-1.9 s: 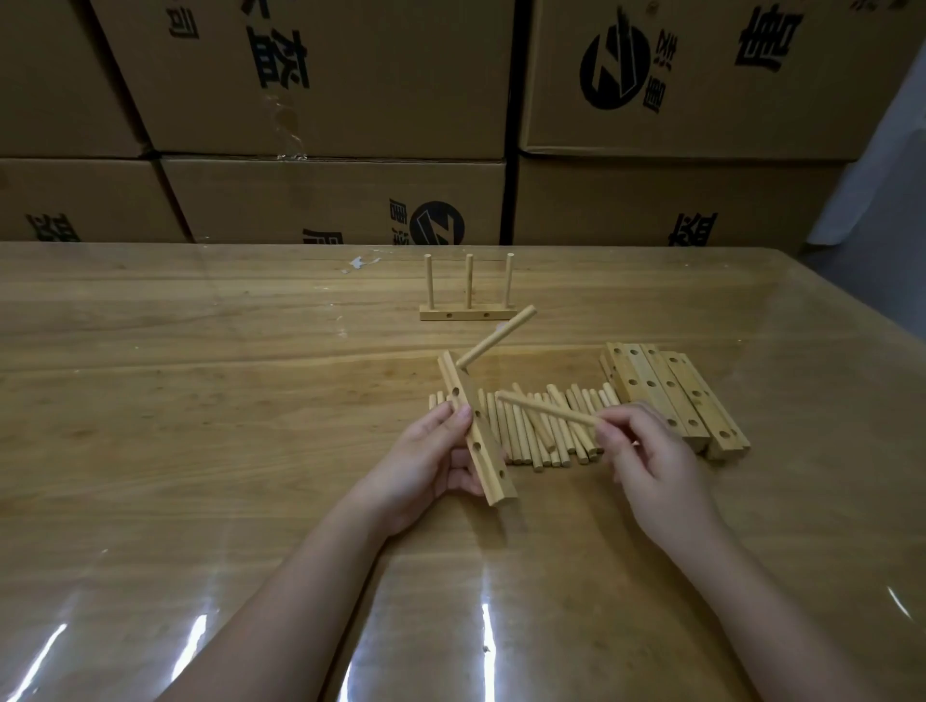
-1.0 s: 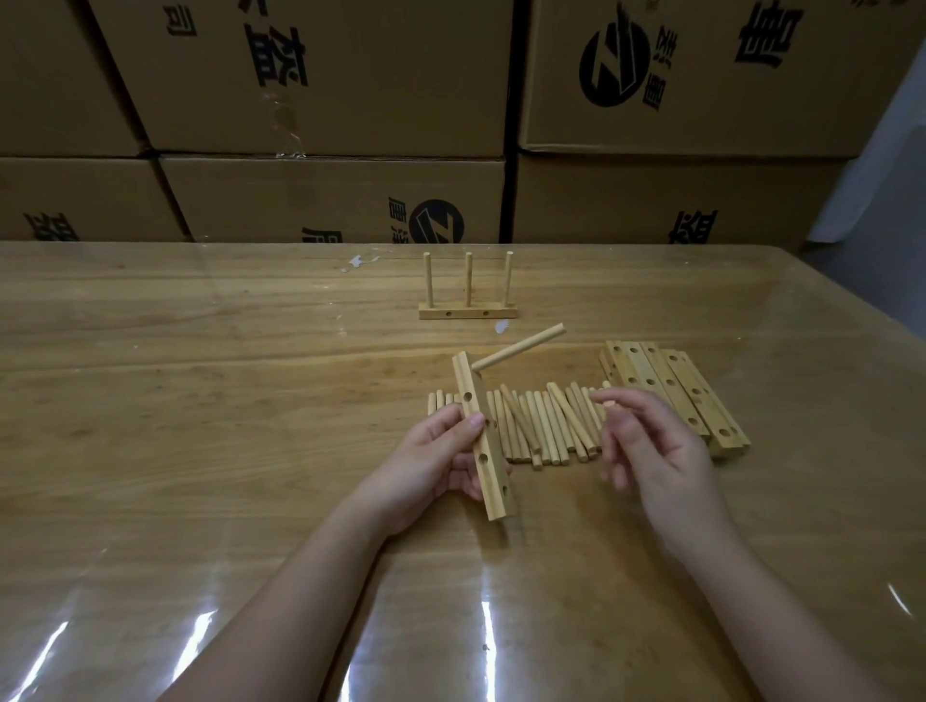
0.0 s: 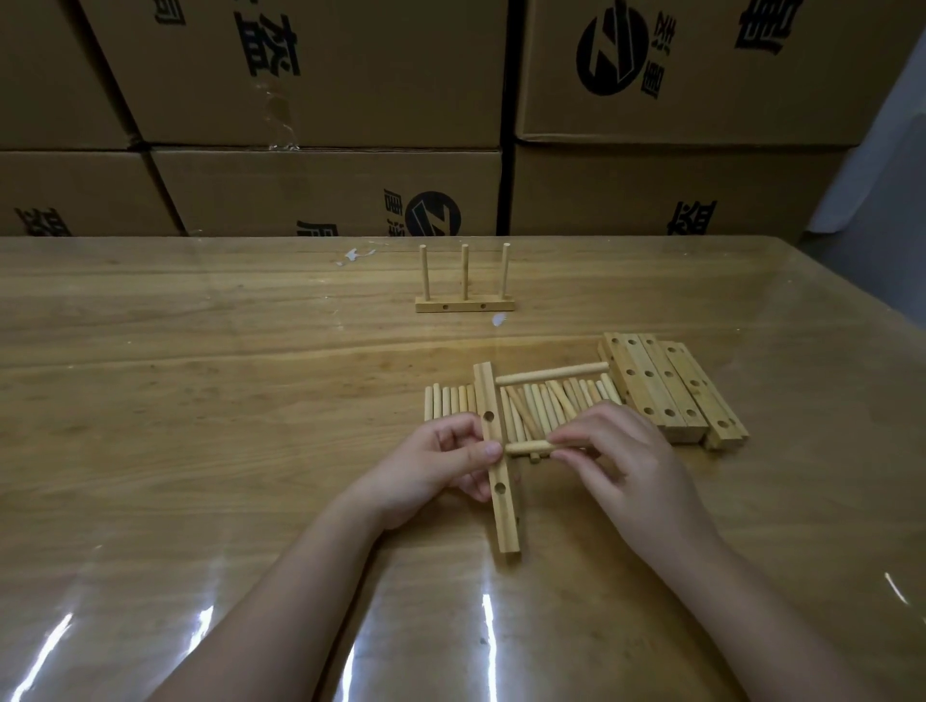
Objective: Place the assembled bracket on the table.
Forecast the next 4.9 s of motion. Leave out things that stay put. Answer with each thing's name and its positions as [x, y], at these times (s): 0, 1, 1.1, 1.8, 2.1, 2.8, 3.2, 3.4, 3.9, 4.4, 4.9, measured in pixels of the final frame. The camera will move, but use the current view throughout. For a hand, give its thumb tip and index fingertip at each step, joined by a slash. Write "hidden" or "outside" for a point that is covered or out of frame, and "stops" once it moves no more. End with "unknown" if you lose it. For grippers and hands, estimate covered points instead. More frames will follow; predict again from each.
wooden bracket bar with peg: [496, 457] [496, 465] [497, 460] [469, 420] [469, 417] [472, 420] [473, 411] [470, 406] [475, 414] [487, 425] [491, 426]
wooden dowel: [547, 446] [546, 456] [548, 451] [514, 371] [506, 364] [509, 366] [506, 358] [506, 363] [527, 386] [552, 412] [560, 415]
wooden dowel: hidden hidden hidden [566, 405] [584, 400] [588, 442] [536, 439] [568, 447] [580, 443] [574, 451] [577, 452]
left hand: [505, 450]/[506, 451] [499, 460]/[486, 463] [501, 454]/[491, 459] [472, 400]/[489, 412] [465, 397]/[483, 409] [469, 402]/[489, 412] [474, 411]/[488, 397] [477, 412]/[487, 388] [483, 421]/[491, 398] [499, 444]/[506, 413] [501, 447]/[510, 414]
right hand: [555, 458]/[548, 441] [545, 460]/[536, 448] [546, 453]/[537, 439] [582, 455]/[572, 431] [605, 420]/[603, 417] [595, 415]/[568, 399] [548, 457]/[539, 438] [554, 452]/[552, 442] [572, 451]/[565, 440] [569, 461]/[557, 449] [569, 455]/[557, 448]

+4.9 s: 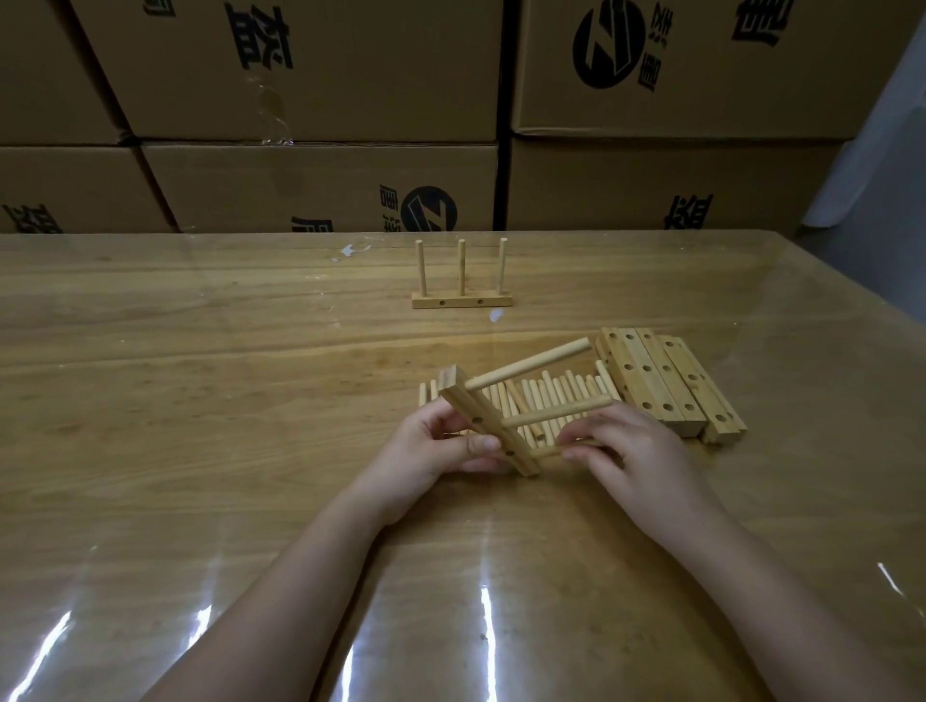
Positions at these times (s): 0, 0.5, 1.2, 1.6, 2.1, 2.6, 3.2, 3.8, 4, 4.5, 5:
wooden bracket bar with peg: [489, 423] [478, 413] [484, 421] [481, 417] [487, 420] [530, 404] [518, 442] [521, 488] stops
wooden dowel: [558, 411] [533, 381] [544, 400] [531, 384] [513, 363] [533, 345] [518, 383] [527, 454] stops
wooden dowel: [576, 447] [572, 429] [575, 431] [572, 420] [572, 386] [592, 352] [580, 377] [588, 448] stops
left hand: [500, 444]/[509, 410] [490, 419]/[492, 402] [490, 439]/[496, 412] [489, 424]/[490, 408] [482, 413]/[494, 405] [465, 396]/[487, 397] [470, 420]/[475, 421] [480, 424]/[489, 401] [473, 424]/[481, 405] [468, 429]/[479, 420] [465, 502]/[458, 469]
right hand: [567, 451]/[556, 444] [596, 420]/[586, 398] [603, 418]/[582, 412] [591, 418]/[595, 370] [558, 443]/[554, 415] [612, 400]/[603, 385] [578, 436]/[579, 406] [573, 450]/[568, 412] [575, 445]/[564, 435] [589, 449]/[570, 444] [681, 378]/[634, 387]

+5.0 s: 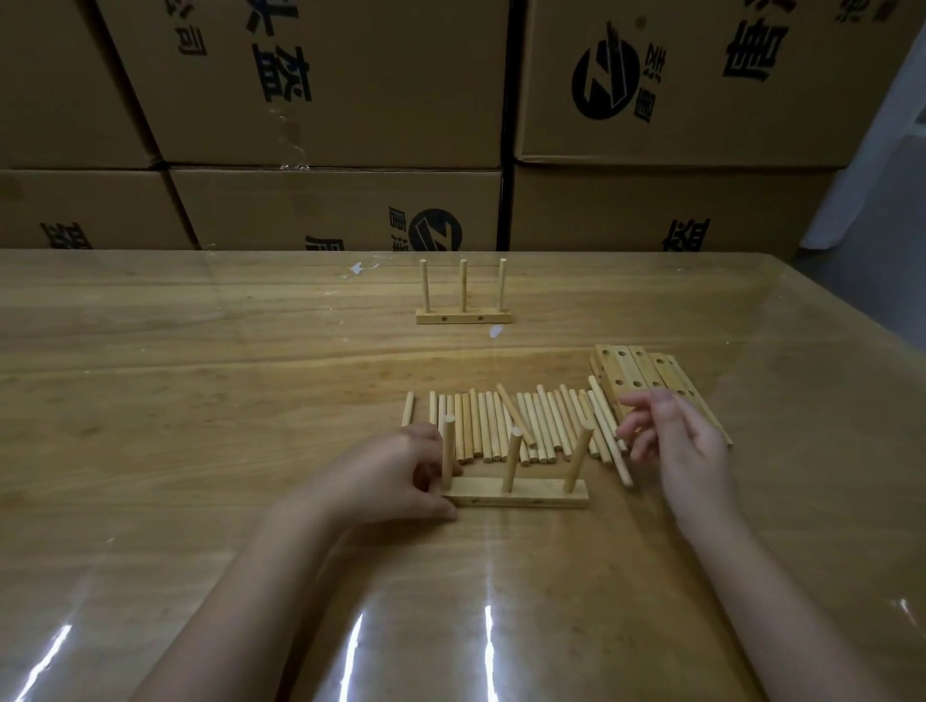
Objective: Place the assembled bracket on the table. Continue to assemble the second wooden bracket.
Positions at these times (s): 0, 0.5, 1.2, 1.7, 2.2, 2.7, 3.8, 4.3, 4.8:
wooden bracket bar with peg: [509, 492] [467, 356] [469, 325] stops
wooden dowel: [512, 459] [468, 327] [468, 294] stops
wooden dowel: [577, 457] [521, 325] [507, 290] stops
wooden bar with holes: [681, 391] [681, 391] [681, 391] [681, 391] [678, 386] [697, 377] [470, 424] [499, 445] [495, 444]
wooden dowel: [611, 440] [611, 440] [611, 440] [611, 440] [611, 440] [611, 440] [605, 436] [573, 398] [567, 403]
left hand: [458, 507]/[453, 476] [424, 365]/[427, 349] [437, 327]/[423, 321] [436, 321]/[421, 314] [421, 359]/[416, 335] [471, 434]/[480, 417] [462, 416]/[486, 424] [499, 432]/[518, 409] [493, 433]/[518, 403]
right hand: [660, 391]/[618, 400] [653, 400]/[618, 418] [642, 403]/[613, 415] [640, 404]/[612, 425] [656, 416]/[675, 392] [725, 398]/[730, 376] [598, 447]/[603, 419] [601, 409]/[567, 427] [588, 420]/[565, 417]

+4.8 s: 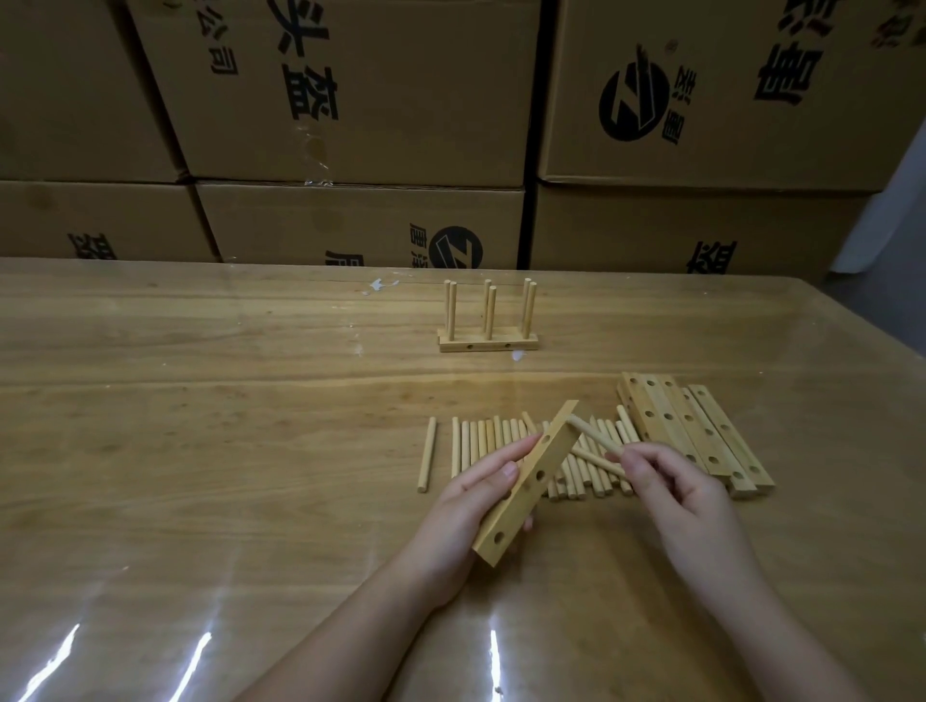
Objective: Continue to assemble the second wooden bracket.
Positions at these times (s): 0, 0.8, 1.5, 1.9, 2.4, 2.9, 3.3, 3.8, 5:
wooden bar with holes: [527, 482] [538, 495] [546, 500] [535, 491] [507, 469] [533, 491] [537, 491] [537, 492] [540, 500]
wooden dowel: [605, 441] [652, 462] [648, 471] [614, 420] [546, 376] [589, 401] [591, 400] [551, 391] [569, 404]
wooden dowel: [599, 462] [599, 462] [599, 462] [599, 462] [607, 479] [628, 454] [608, 460] [598, 467] [604, 472]
left hand: [526, 471]/[552, 439] [535, 484]/[562, 454] [556, 504]/[562, 448] [541, 483]/[554, 448] [506, 459]/[528, 441] [536, 476]/[550, 459] [546, 487]/[559, 466] [525, 467]/[556, 474] [537, 496]/[553, 483]
right hand: [628, 462]/[601, 456] [633, 462]/[617, 442] [619, 469]/[611, 455] [636, 463]/[634, 424] [617, 488]/[609, 452] [630, 460]/[610, 447] [614, 471]/[600, 452] [602, 482]/[589, 460] [603, 486]/[594, 468]

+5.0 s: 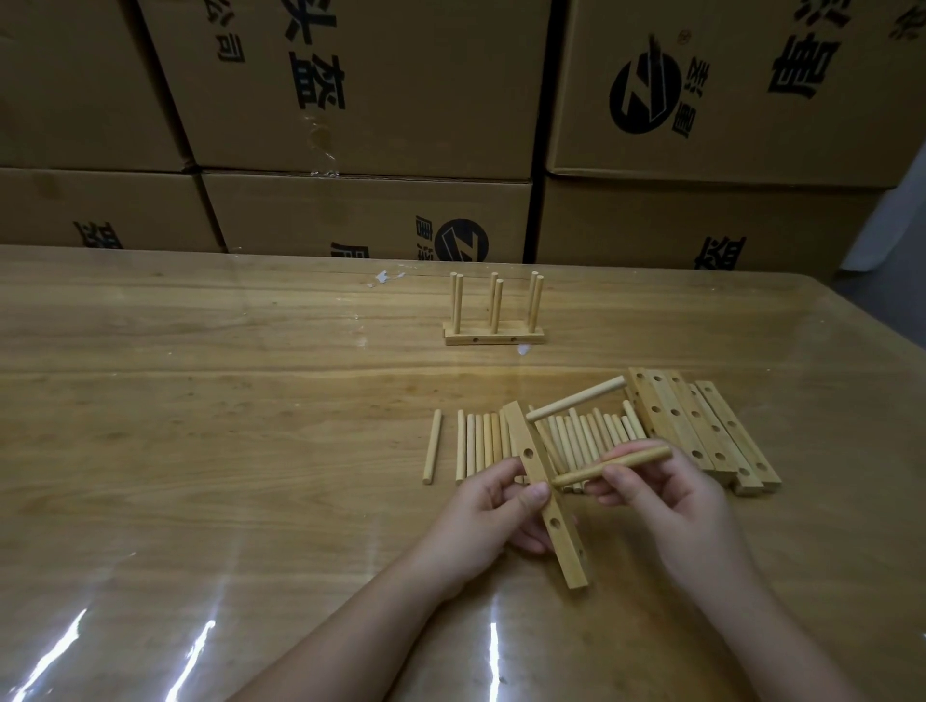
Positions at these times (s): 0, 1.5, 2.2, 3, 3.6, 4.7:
wooden bar with holes: [546, 494] [542, 498] [529, 465] [517, 457] [523, 460] [517, 450]
wooden dowel: [576, 398] [573, 404] [512, 367] [493, 364] [503, 362] [490, 358]
wooden dowel: [612, 466] [607, 474] [549, 407] [525, 390] [540, 399] [547, 392]
wooden dowel: hidden hidden [566, 465] [606, 453] [636, 445] [643, 456]
left hand: [542, 489]/[559, 477] [541, 493]/[554, 485] [518, 452]/[542, 460] [502, 440]/[531, 447] [511, 443]/[538, 446] [516, 445]/[523, 430]
right hand: [610, 480]/[601, 463] [595, 485]/[593, 475] [562, 508]/[539, 461] [634, 449]/[627, 432] [640, 442]/[600, 429] [637, 455]/[602, 459]

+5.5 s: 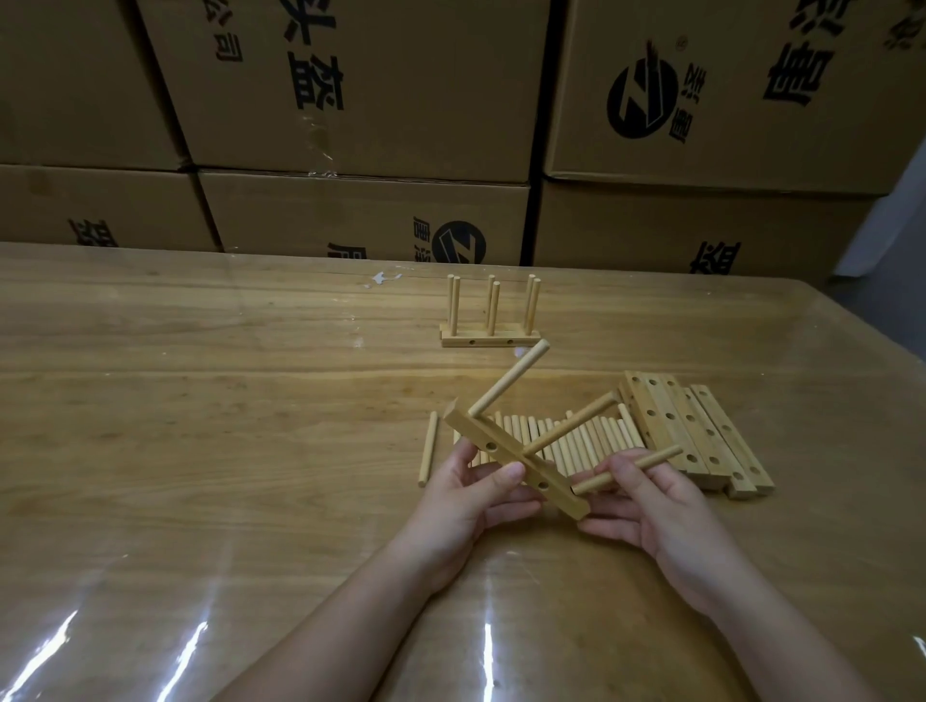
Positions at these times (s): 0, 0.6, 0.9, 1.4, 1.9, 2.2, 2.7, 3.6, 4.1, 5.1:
wooden bar with holes: [518, 460] [520, 466] [517, 467] [512, 458] [504, 451] [513, 475] [507, 479] [504, 468] [537, 468] [549, 522]
wooden dowel: [509, 378] [520, 384] [519, 386] [473, 372] [444, 380] [464, 395] [465, 400] [444, 394] [468, 407] [484, 483]
wooden dowel: [570, 423] [579, 433] [576, 434] [541, 401] [501, 414] [530, 429] [537, 430] [513, 409] [536, 403] [556, 489]
wooden dowel: [627, 470] [622, 473] [617, 475] [601, 425] [566, 447] [600, 460] [603, 457] [581, 422] [598, 402] [618, 489]
left hand: [524, 471]/[516, 434] [526, 479]/[521, 440] [524, 479]/[519, 440] [512, 459]/[508, 435] [520, 467]/[525, 444] [540, 490]/[543, 475] [540, 493]/[508, 474] [532, 471]/[538, 459] [506, 450]/[497, 439] [531, 534]/[519, 503]
right hand: [612, 462]/[587, 468] [597, 474]/[586, 474] [593, 476]/[582, 478] [573, 487]/[571, 462] [560, 501]/[561, 467] [586, 488]/[561, 452] [586, 481]/[566, 476] [565, 492]/[564, 463] [608, 466]/[603, 444] [602, 533]/[595, 509]

